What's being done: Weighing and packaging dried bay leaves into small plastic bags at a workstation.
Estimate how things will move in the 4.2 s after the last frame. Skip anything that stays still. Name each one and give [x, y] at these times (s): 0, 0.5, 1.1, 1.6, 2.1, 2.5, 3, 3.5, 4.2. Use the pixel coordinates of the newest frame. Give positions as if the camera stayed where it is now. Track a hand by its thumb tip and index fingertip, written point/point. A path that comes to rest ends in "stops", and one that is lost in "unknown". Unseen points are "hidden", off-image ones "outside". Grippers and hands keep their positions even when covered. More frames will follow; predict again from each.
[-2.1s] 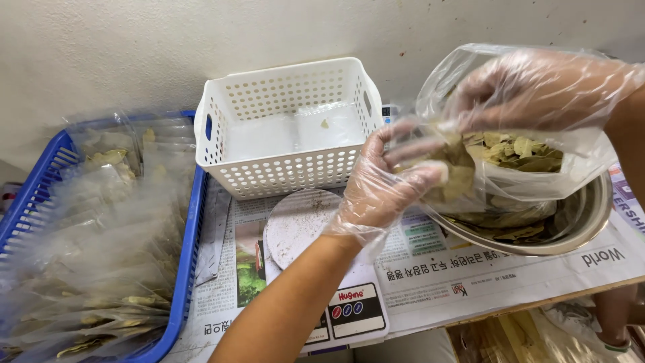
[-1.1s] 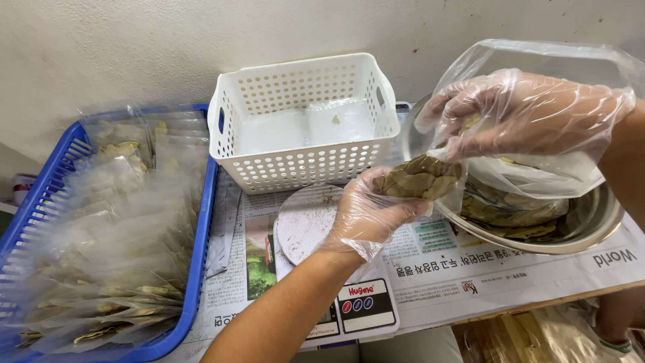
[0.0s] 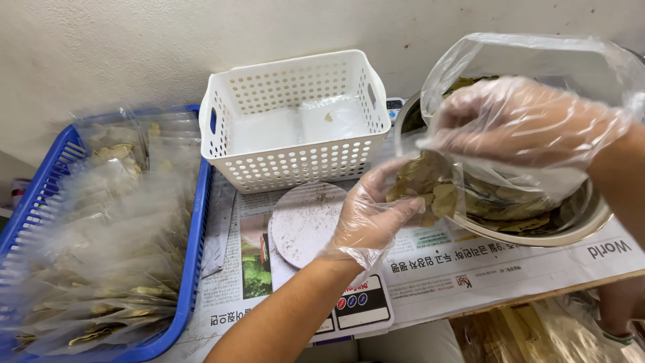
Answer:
small clear plastic bag: [425, 182] [409, 171] [409, 185] [379, 194] [333, 210] [321, 215] [315, 228] [315, 228] [317, 217]
few dried bay leaves: hidden [451, 117] [403, 142] hidden hidden hidden hidden hidden hidden
left hand: [421, 205]/[411, 161] [406, 197]/[389, 148] [404, 224]/[396, 158] [374, 215]/[370, 178] [345, 227]/[339, 194] [284, 194]/[263, 158] [263, 192]/[257, 161] [324, 233]/[286, 169] [323, 239]/[294, 165]
right hand: [435, 139]/[441, 146] [453, 118]/[465, 115] [406, 143]/[414, 139] [378, 131]/[375, 145] [351, 184]/[343, 147] [337, 191]/[343, 170] [349, 187]/[371, 165] [352, 175]/[368, 176] [356, 215]/[349, 199]

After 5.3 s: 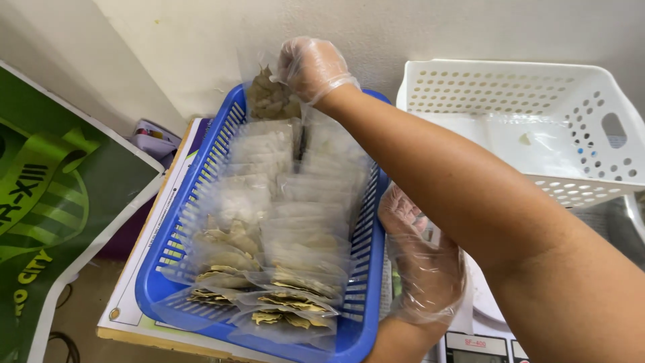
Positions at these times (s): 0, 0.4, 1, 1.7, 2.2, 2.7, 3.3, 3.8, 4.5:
small clear plastic bag: [268, 89] [268, 88] [268, 98] [278, 97] [272, 110] hidden hidden hidden hidden
small clear plastic bag: hidden hidden hidden hidden hidden hidden hidden [416, 137] [442, 117]
left hand: [457, 212]/[405, 184] [462, 215]/[416, 192] [365, 312]/[367, 314] [248, 144]/[244, 146] [246, 144]/[267, 134] [263, 100]/[295, 84] [429, 141]/[444, 127] [410, 135]/[430, 122] [465, 107]/[483, 46]
right hand: [289, 74]/[281, 80] [294, 75]/[281, 76] [298, 85]/[283, 87] [281, 80]/[298, 82] [302, 113]/[296, 115] [429, 134]/[431, 135] [581, 283]/[581, 264] [582, 292]/[587, 270] [588, 292]/[605, 265]

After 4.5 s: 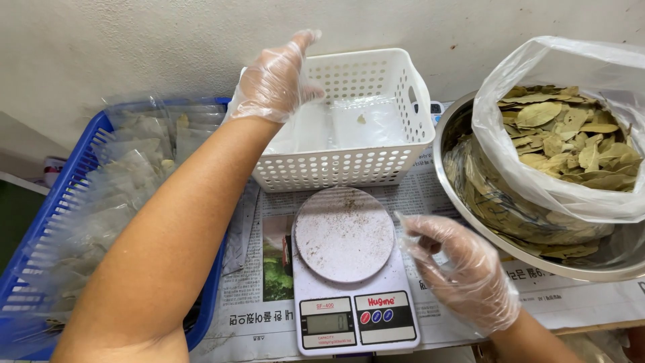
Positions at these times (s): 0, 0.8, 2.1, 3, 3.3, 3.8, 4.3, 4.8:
small clear plastic bag: [300, 109] [445, 171] [453, 215] [527, 170] [512, 174] [524, 165] [527, 162] [529, 167]
handful of dried bay leaves: hidden hidden [537, 125] [555, 82] [573, 76] [540, 113] [525, 143] hidden
left hand: [317, 97]/[317, 39] [449, 136]/[471, 66] [424, 176]/[435, 187] [495, 131]/[498, 139] [484, 132]/[471, 159] [500, 131]/[486, 149] [501, 128]/[496, 122] [498, 134]/[491, 111]
right hand: [410, 245]/[412, 219] [494, 143]/[495, 163] [534, 150]/[528, 121] [540, 112]/[540, 91] [574, 92]/[588, 64] [546, 126]/[525, 112] [535, 119]/[537, 119] [533, 118]/[533, 132]

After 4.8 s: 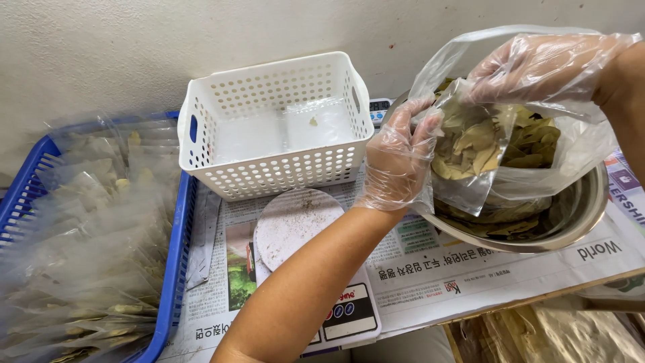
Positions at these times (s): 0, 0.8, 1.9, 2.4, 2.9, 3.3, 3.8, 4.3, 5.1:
small clear plastic bag: [468, 149] [441, 168] [384, 202] [373, 222] [377, 224] [365, 233] [376, 230] [379, 229] [400, 220]
left hand: [434, 120]/[428, 100] [426, 192]/[417, 139] [387, 247]/[381, 198] [398, 261]/[403, 225] [398, 265]/[403, 214] [402, 262]/[410, 227] [393, 272]/[402, 224] [384, 248]/[398, 214] [394, 252]/[394, 185]
right hand: [467, 103]/[470, 116] [447, 113]/[437, 111] [426, 168]/[438, 182] [380, 231]/[380, 238] [404, 238]/[423, 241] [373, 238]/[362, 242] [393, 221]/[384, 228] [395, 218]/[435, 238] [497, 158]/[512, 167]

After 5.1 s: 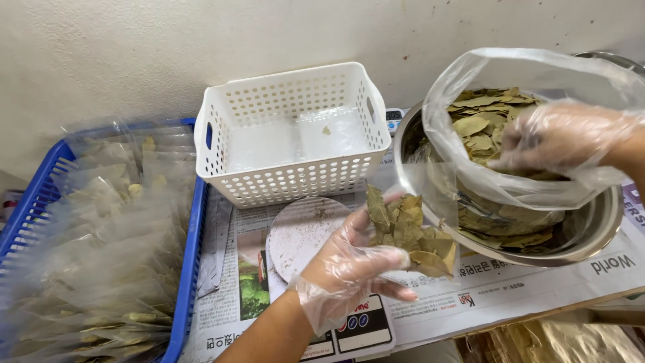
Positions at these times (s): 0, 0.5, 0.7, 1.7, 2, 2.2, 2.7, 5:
small clear plastic bag: [411, 224] [456, 199] [451, 201] [311, 234] [297, 242] [287, 243] [287, 243] [94, 135]
few dried bay leaves: [499, 159] [508, 89] [465, 103] hidden hidden hidden hidden hidden
left hand: [402, 256]/[401, 191] [440, 235]/[416, 186] [437, 239]/[436, 195] [295, 269]/[263, 207] [236, 266]/[223, 233] [237, 262]/[229, 235] [233, 274]/[235, 238] unknown
right hand: [501, 165]/[516, 174] [517, 80]/[535, 82] [478, 98]/[493, 96] [354, 208]/[342, 193] [330, 209]/[329, 185] [337, 186]/[348, 170] [343, 190]/[368, 178] [112, 123]/[101, 123]

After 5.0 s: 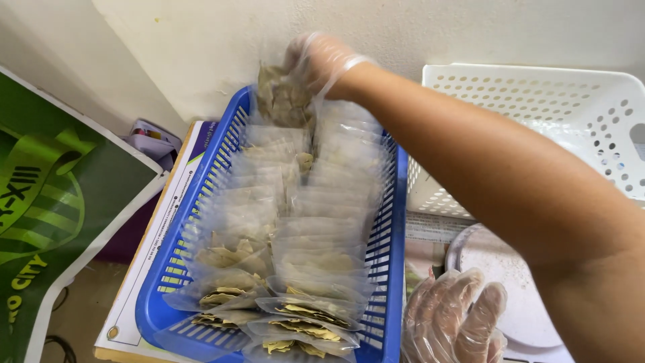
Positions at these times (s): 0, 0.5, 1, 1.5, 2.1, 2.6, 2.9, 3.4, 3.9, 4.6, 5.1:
small clear plastic bag: [282, 93] [275, 115] [290, 110] hidden hidden hidden hidden hidden hidden hidden hidden
small clear plastic bag: hidden hidden hidden [518, 157] [622, 159] [638, 286] outside outside outside outside outside
right hand: [292, 83]/[285, 82] [275, 120]/[278, 118] [400, 49]/[402, 72] [523, 208]/[513, 165] [621, 157]/[578, 158] outside/[638, 277] outside outside outside outside outside

